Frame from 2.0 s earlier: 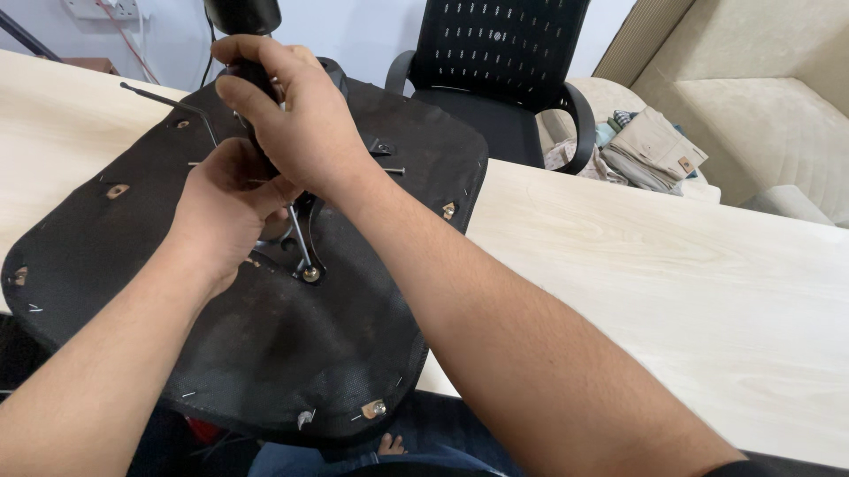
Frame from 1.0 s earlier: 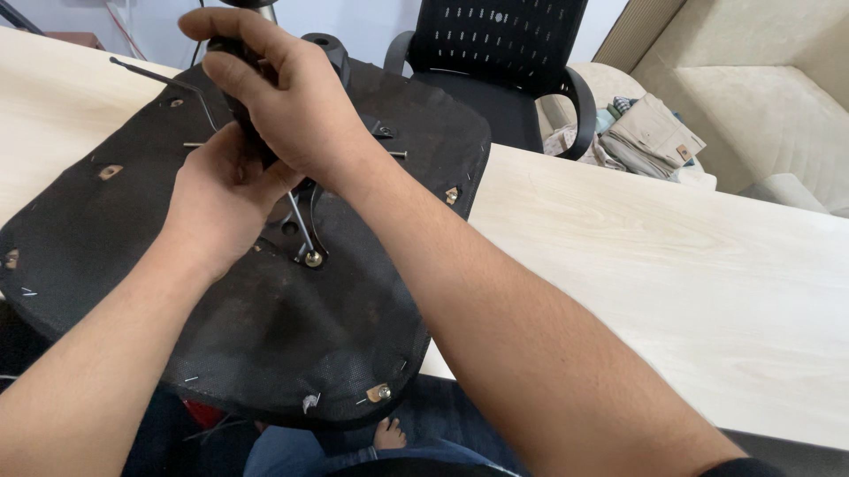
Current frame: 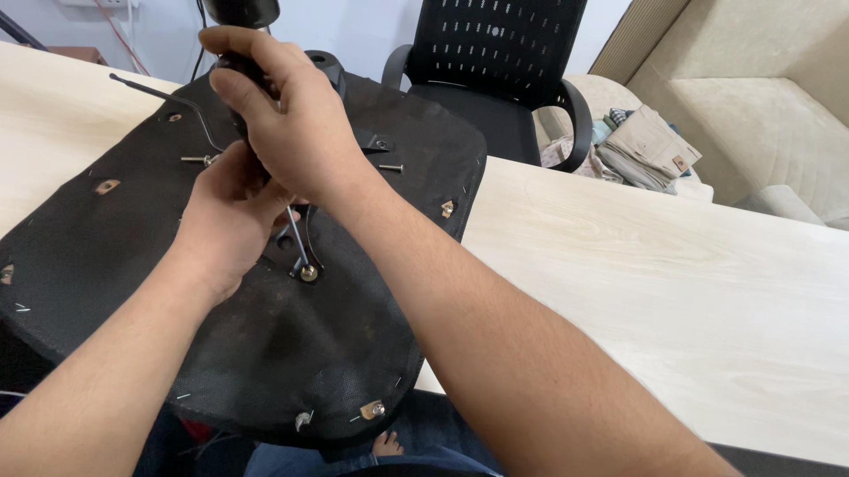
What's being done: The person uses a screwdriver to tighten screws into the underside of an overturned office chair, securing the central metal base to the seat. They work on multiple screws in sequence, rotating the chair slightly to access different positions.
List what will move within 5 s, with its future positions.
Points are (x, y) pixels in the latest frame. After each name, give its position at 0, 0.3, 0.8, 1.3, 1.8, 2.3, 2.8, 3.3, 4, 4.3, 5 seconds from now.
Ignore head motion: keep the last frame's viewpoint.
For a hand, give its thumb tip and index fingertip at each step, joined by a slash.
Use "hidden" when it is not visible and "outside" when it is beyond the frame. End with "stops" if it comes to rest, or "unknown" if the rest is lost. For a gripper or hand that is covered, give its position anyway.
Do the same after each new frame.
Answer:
black-handled screwdriver: (264, 166) (270, 166) (272, 162) (264, 167) (267, 167) (268, 166) (268, 165) (267, 169) (259, 169) (258, 175) (249, 175)
left hand: (303, 173)/(291, 167) (303, 182)/(291, 172) (294, 171)/(267, 166) (300, 181)/(276, 162) (298, 182)/(275, 163) (296, 177)/(278, 163) (291, 174)/(270, 158) (297, 185)/(285, 155) (289, 183)/(290, 171) (291, 181)/(286, 174) (275, 186)/(274, 167)
right hand: (213, 78)/(208, 32) (212, 94)/(219, 42) (216, 92)/(231, 39) (206, 96)/(208, 44) (207, 90)/(208, 42) (205, 88)/(215, 38) (213, 93)/(219, 46) (204, 93)/(207, 45) (202, 80)/(194, 38) (191, 89)/(195, 51) (190, 84)/(177, 48)

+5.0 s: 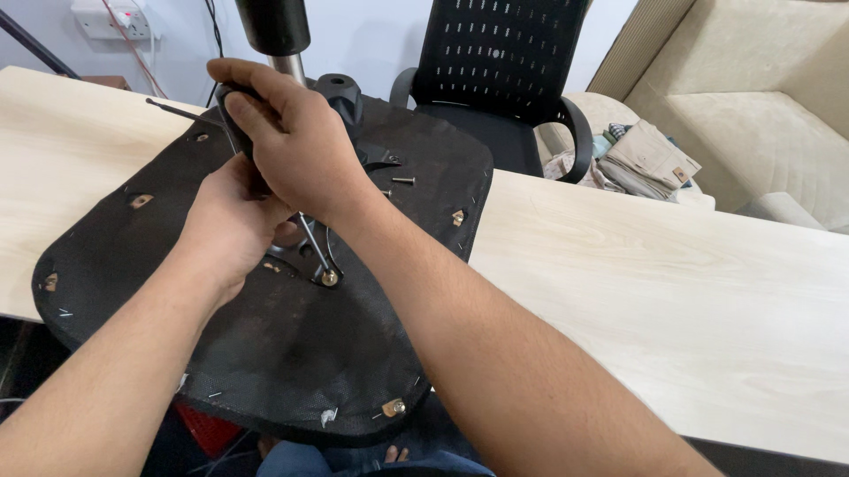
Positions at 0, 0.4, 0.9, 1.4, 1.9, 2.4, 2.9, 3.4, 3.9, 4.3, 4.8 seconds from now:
black-handled screwdriver: (276, 182) (281, 175) (286, 173) (287, 168) (286, 170) (282, 171) (290, 173) (292, 173) (284, 176) (285, 168) (285, 169)
left hand: (300, 192)/(298, 175) (300, 178)/(293, 167) (310, 180)/(306, 171) (313, 178)/(309, 174) (308, 169)/(307, 164) (303, 181)/(302, 165) (313, 181)/(307, 167) (301, 174)/(299, 165) (306, 183)/(303, 171) (304, 180)/(310, 165) (300, 178)/(296, 172)
right hand: (227, 99)/(215, 67) (232, 93)/(212, 60) (247, 89)/(228, 63) (234, 88)/(229, 51) (227, 97)/(226, 48) (221, 109)/(225, 52) (227, 102)/(239, 60) (233, 104)/(254, 55) (234, 108)/(223, 58) (240, 102)/(231, 62) (263, 105)/(249, 64)

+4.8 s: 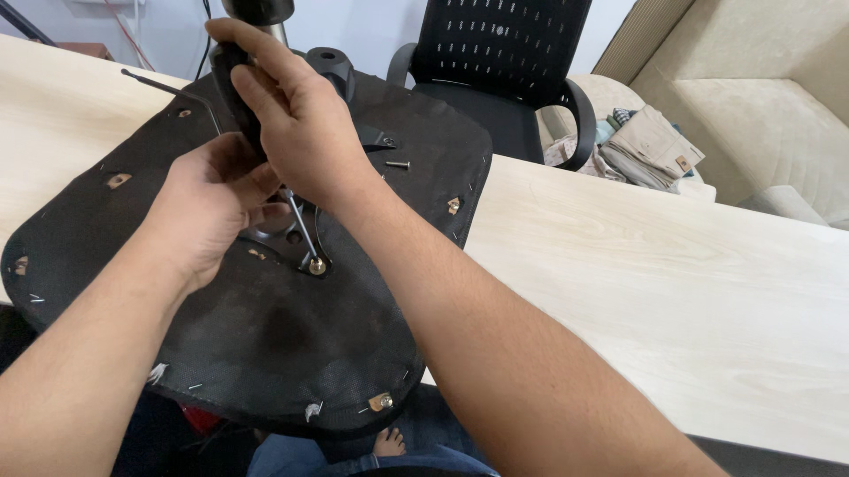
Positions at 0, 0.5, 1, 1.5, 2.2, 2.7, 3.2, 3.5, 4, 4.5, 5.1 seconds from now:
black-handled screwdriver: (267, 155) (266, 156) (259, 161) (233, 164) (329, 161) (310, 170) (301, 170) (305, 156) (286, 168) (285, 165) (259, 169)
left hand: (282, 165)/(279, 158) (288, 168)/(289, 143) (269, 164)/(274, 141) (252, 184)/(253, 152) (313, 271)/(306, 245) (322, 269)/(309, 266) (320, 268)/(312, 257) (321, 270)/(314, 264) stops
right hand: (242, 85)/(227, 40) (213, 82)/(206, 27) (210, 105)/(207, 27) (226, 172)/(233, 146) (312, 139)/(347, 80) (303, 159)/(326, 53) (297, 176)/(289, 65) (298, 147)/(303, 31) (272, 162)/(256, 40) (284, 158)/(254, 42) (169, 106)/(179, 43)

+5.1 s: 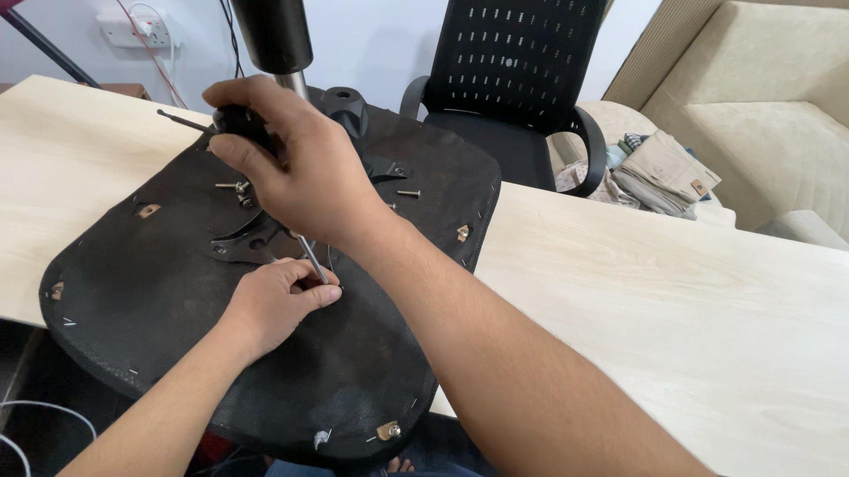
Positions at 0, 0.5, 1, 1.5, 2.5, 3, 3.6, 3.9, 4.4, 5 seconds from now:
left hand: (338, 294)/(331, 292) (341, 292)/(336, 289) (346, 293)/(337, 293) (348, 290)/(338, 289) (344, 301)/(344, 285) (343, 298)/(340, 287) (340, 298)/(338, 288) (338, 299)/(335, 287) (296, 204)/(297, 186) (294, 195)/(292, 173)
right hand: (202, 146)/(212, 91) (203, 119)/(192, 98) (230, 107)/(207, 96) (230, 103)/(215, 88) (222, 123)/(196, 101) (234, 113)/(199, 99) (198, 142)/(192, 103) (203, 132)/(194, 92) (230, 130)/(207, 86) (222, 130)/(204, 85)

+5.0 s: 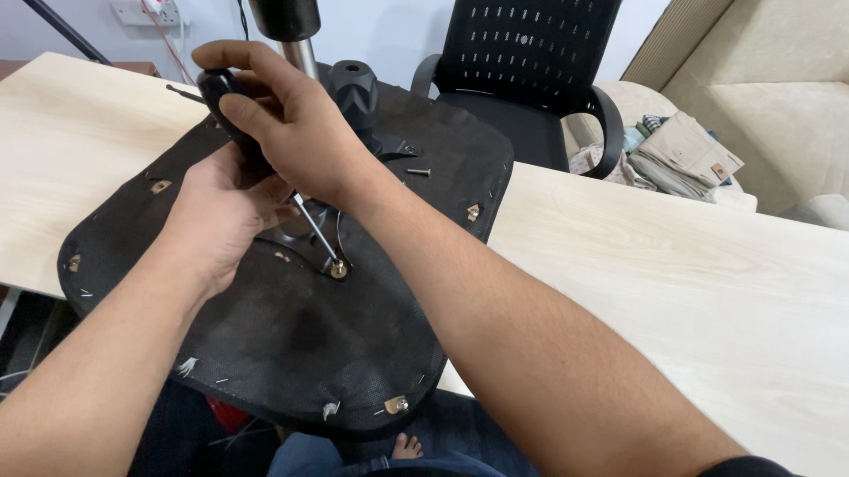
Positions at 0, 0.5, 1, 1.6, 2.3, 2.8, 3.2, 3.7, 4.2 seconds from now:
black-handled screwdriver: (275, 171) (287, 167) (282, 170) (280, 171) (286, 174) (283, 173) (286, 172) (292, 178) (357, 168)
left hand: (294, 173)/(293, 151) (300, 171)/(298, 144) (307, 164)/(296, 135) (301, 168)/(295, 147) (301, 177)/(282, 153) (300, 179)/(287, 152) (292, 174)/(275, 151) (302, 204)/(306, 183) (317, 278)/(320, 257)
right hand: (221, 105)/(201, 58) (235, 97)/(221, 45) (226, 104)/(212, 46) (231, 114)/(215, 55) (230, 120)/(238, 69) (236, 127)/(252, 102) (244, 131)/(263, 102) (277, 130)/(277, 100) (376, 112)/(368, 95)

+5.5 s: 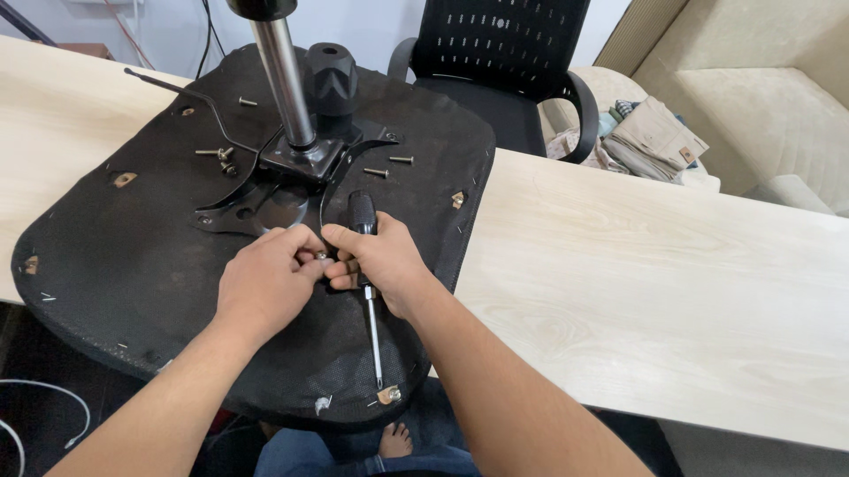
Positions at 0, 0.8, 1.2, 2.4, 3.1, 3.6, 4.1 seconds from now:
right hand: (327, 226)/(345, 235) (321, 248)/(343, 248) (323, 257)/(351, 203) (324, 246)/(344, 212) stops

